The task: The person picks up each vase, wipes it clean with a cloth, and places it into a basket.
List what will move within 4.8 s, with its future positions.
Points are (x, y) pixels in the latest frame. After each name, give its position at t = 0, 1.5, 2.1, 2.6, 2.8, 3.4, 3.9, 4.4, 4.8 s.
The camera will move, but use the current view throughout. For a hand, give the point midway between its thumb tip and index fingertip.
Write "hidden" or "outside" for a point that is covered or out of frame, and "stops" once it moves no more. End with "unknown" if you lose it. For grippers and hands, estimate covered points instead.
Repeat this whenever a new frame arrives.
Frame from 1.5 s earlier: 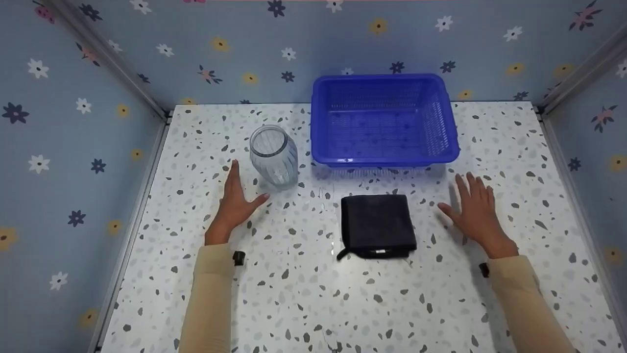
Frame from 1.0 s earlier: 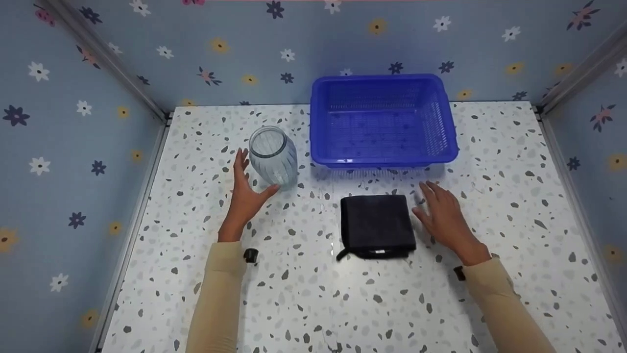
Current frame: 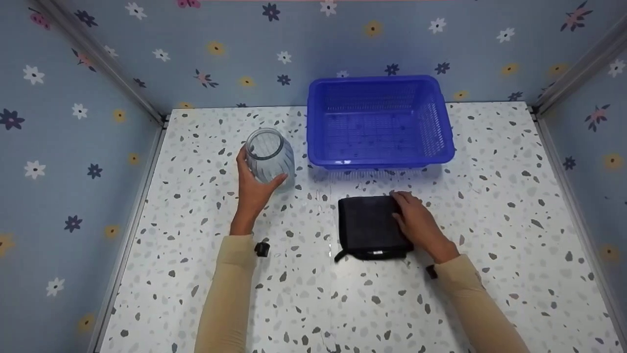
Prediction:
clear ribbed glass vase: (270, 160) (275, 166) (282, 172) (289, 176) (293, 179) (305, 183) (319, 189) (327, 192) (329, 193)
dark folded cloth: (374, 227) (375, 229) (369, 220) (367, 215) (364, 212) (348, 207) (347, 201) (358, 195) (357, 194)
left hand: (260, 154) (265, 162) (273, 168) (281, 174) (284, 177) (295, 182) (309, 188) (319, 190) (321, 191)
right hand: (385, 197) (383, 200) (382, 193) (381, 189) (379, 188) (363, 183) (355, 169) (360, 164) (354, 175)

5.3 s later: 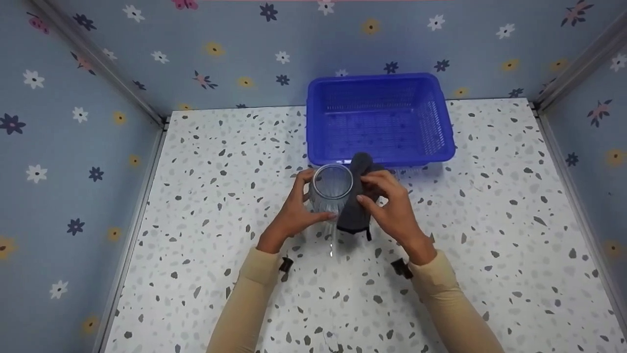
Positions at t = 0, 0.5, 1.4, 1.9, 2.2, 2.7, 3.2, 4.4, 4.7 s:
clear ribbed glass vase: (331, 192) (338, 192) (346, 192) stops
dark folded cloth: (357, 194) (364, 194) (371, 196) (371, 196) (371, 196) (372, 196) (371, 197) (372, 209) (372, 211)
left hand: (321, 189) (328, 190) (336, 188) stops
right hand: (351, 183) (358, 180) (366, 182) (365, 182) (367, 182) (367, 182) (368, 183) (369, 194) (367, 197)

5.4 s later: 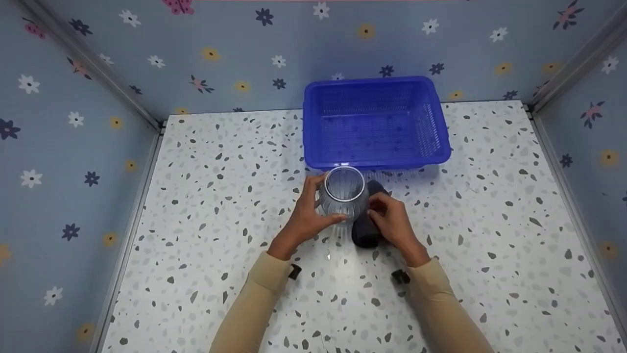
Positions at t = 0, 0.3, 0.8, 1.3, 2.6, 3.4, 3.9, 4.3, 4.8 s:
dark folded cloth: (369, 216) (369, 215) (371, 206) (368, 199) (370, 207) (370, 213) (370, 210) (370, 204) (369, 201)
right hand: (360, 203) (361, 202) (367, 191) (361, 186) (366, 197) (360, 205) (364, 200) (366, 191) (361, 185)

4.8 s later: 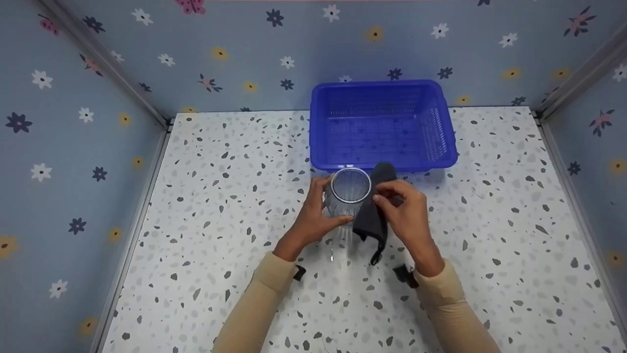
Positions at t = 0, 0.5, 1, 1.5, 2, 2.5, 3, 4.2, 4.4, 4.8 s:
dark folded cloth: (374, 203) (375, 203) (374, 210) (375, 217) (374, 217) (375, 209) (375, 202) (374, 208) (375, 213) (379, 218)
right hand: (367, 188) (369, 190) (371, 198) (366, 205) (366, 205) (371, 195) (368, 187) (371, 197) (369, 202) (365, 208)

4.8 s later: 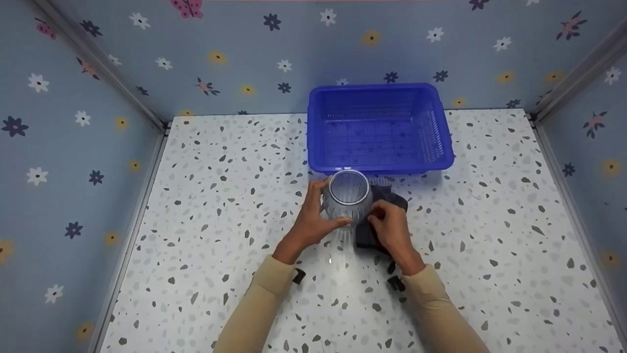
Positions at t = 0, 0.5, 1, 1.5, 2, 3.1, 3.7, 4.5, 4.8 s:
dark folded cloth: (377, 220) (376, 219) (374, 211) (373, 203) (372, 204) (375, 217) (376, 219) (375, 205) (374, 203)
right hand: (363, 210) (361, 211) (369, 200) (366, 190) (364, 192) (364, 208) (363, 210) (368, 193) (367, 190)

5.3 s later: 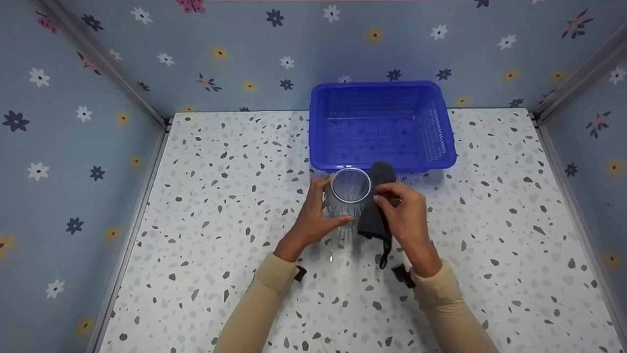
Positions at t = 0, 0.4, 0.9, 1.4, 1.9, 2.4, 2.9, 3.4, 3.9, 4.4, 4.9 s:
dark folded cloth: (375, 202) (375, 204) (374, 214) (376, 219) (375, 215) (377, 204) (375, 202) (375, 203) (376, 206) (375, 215) (376, 218)
right hand: (368, 188) (369, 191) (369, 202) (362, 209) (368, 203) (371, 192) (367, 191) (368, 193) (371, 195) (366, 206) (364, 208)

